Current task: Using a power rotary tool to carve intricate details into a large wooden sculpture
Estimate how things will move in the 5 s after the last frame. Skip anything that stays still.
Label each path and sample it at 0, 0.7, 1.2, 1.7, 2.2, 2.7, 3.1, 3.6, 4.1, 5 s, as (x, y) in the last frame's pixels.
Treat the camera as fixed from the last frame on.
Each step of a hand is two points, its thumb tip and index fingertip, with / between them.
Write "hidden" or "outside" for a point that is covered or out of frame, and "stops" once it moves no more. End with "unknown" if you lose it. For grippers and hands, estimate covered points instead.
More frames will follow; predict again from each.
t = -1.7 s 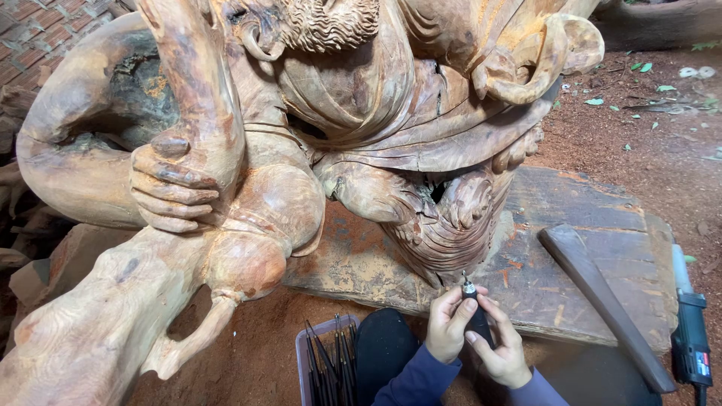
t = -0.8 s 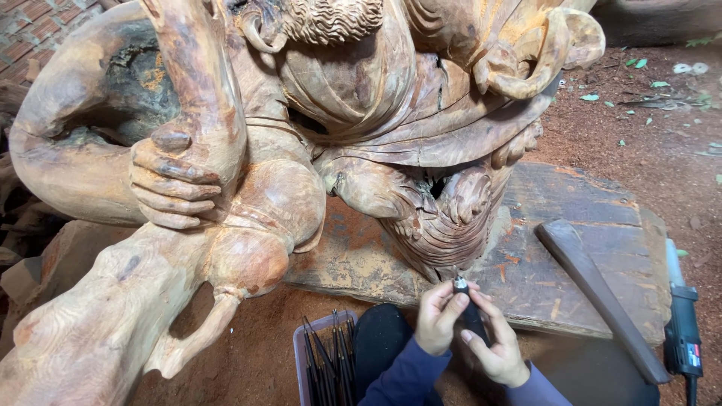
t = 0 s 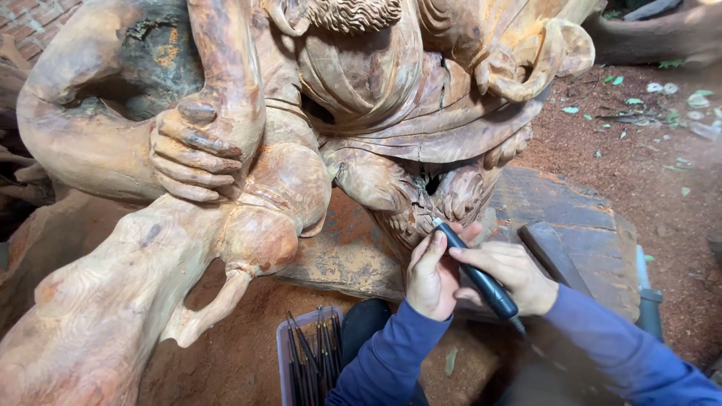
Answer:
black rotary carving handpiece: (478, 274) (469, 235) (467, 236) (469, 236) (471, 237) (483, 240) (481, 277) (486, 273) (481, 279) (501, 254)
left hand: (442, 230)/(461, 226) (424, 208)/(438, 195) (424, 208)/(441, 196) (427, 209)/(443, 197) (427, 211)/(443, 199) (435, 215)/(452, 206) (444, 237)/(465, 238) (467, 243)/(492, 246) (461, 243)/(484, 244) (453, 235)/(470, 222)
right hand: (459, 293)/(451, 253) (449, 244)/(437, 215) (445, 243)/(435, 216) (446, 244)/(435, 218) (448, 243)/(436, 217) (461, 252)/(447, 224) (530, 317)/(514, 290) unknown

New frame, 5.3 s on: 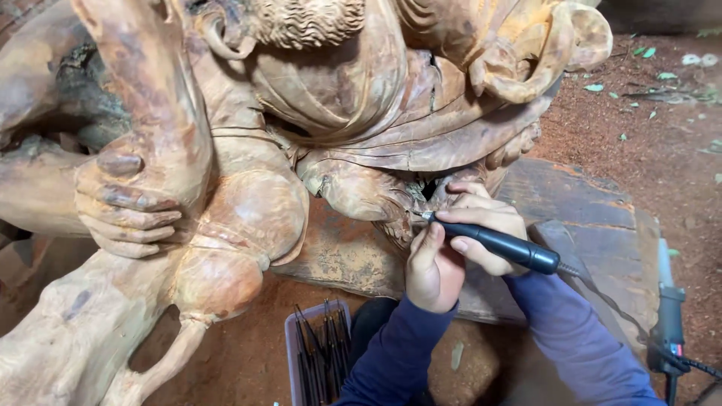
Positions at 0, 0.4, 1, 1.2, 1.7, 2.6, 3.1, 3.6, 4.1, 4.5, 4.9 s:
black rotary carving handpiece: (494, 241) (464, 239) (456, 238) (458, 237) (459, 238) (461, 239) (464, 239) (464, 238) (464, 239) (464, 239) (457, 240)
left hand: (437, 219)/(454, 209) (411, 218)/(431, 196) (404, 214)/(426, 192) (405, 213)/(427, 192) (407, 212)/(430, 191) (410, 215)/(430, 194) (413, 215)/(426, 200) (413, 214)/(427, 198) (415, 216)/(432, 198) (416, 214)/(432, 194) (408, 218)/(429, 198)
right hand: (453, 245)/(439, 217) (423, 241)/(410, 213) (417, 239)/(404, 212) (418, 239)/(407, 212) (419, 237)/(408, 213) (421, 238)/(411, 216) (423, 239)/(413, 217) (424, 237)/(414, 218) (428, 245)/(416, 217) (426, 241)/(412, 216) (419, 240)/(406, 214)

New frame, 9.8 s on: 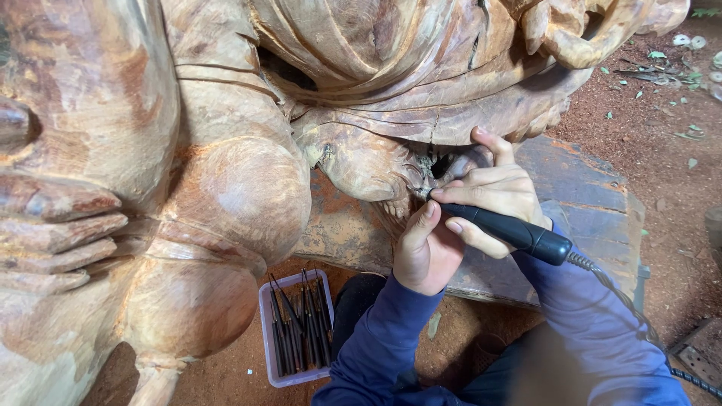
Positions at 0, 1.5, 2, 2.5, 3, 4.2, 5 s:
black rotary carving handpiece: (499, 226) (501, 222) (503, 223) (497, 227) (473, 299) (445, 236) (443, 249)
left hand: (438, 201)/(460, 181) (442, 192)/(457, 173) (445, 195)/(456, 175) (438, 195)/(458, 175) (456, 261)/(480, 255) (429, 214)/(451, 222) (438, 234)/(451, 219)
right hand: (451, 225)/(433, 196) (452, 220)/(434, 194) (454, 223)/(435, 195) (454, 239)/(434, 197) (492, 301)/(462, 260) (428, 243)/(430, 215) (436, 261)/(438, 226)

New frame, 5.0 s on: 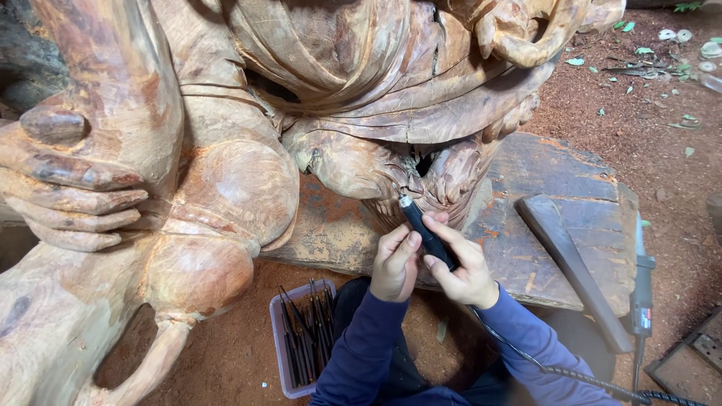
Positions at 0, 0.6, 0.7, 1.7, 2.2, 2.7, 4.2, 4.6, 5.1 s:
black rotary carving handpiece: (432, 242) (427, 234) (427, 234) (421, 270) (411, 252) (405, 243) (492, 311) (492, 307) (507, 289)
left hand: (425, 228)/(436, 214) (414, 222)/(428, 207) (416, 221)/(429, 208) (415, 247)/(432, 235) (402, 231)/(422, 222) (397, 219)/(416, 218) (470, 285)/(484, 278) (456, 261)/(479, 260) (469, 289)/(469, 256)
right hand: (428, 256)/(426, 222) (421, 246)/(416, 215) (422, 245)/(417, 215) (409, 284)/(426, 240) (404, 269)/(419, 226) (400, 264)/(415, 221) (495, 340)/(492, 292) (511, 341)/(505, 299) (514, 313)/(507, 281)

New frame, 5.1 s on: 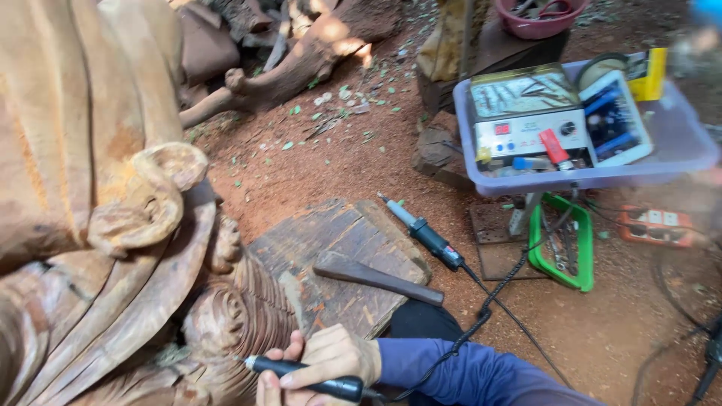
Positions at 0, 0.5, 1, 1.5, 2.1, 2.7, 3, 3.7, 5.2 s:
black rotary carving handpiece: (305, 377) (262, 365) (202, 357) (200, 360) (201, 361) (202, 364) (205, 364) (209, 361) (376, 282)
left hand: (289, 405)/(270, 377) (223, 384)/(230, 352) (165, 384)/(173, 343) (163, 386)/(171, 345) (166, 383)/(172, 344) (164, 385)/(170, 347) (168, 382)/(176, 344) (175, 380)/(185, 342) outside
right hand: (308, 400)/(284, 383) (253, 396)/(225, 383) (184, 392)/(159, 385) (176, 395)/(154, 389) (175, 398)/(154, 390) (176, 399)/(155, 391) (178, 398)/(159, 391) (180, 397)/(162, 389) (340, 305)/(327, 291)

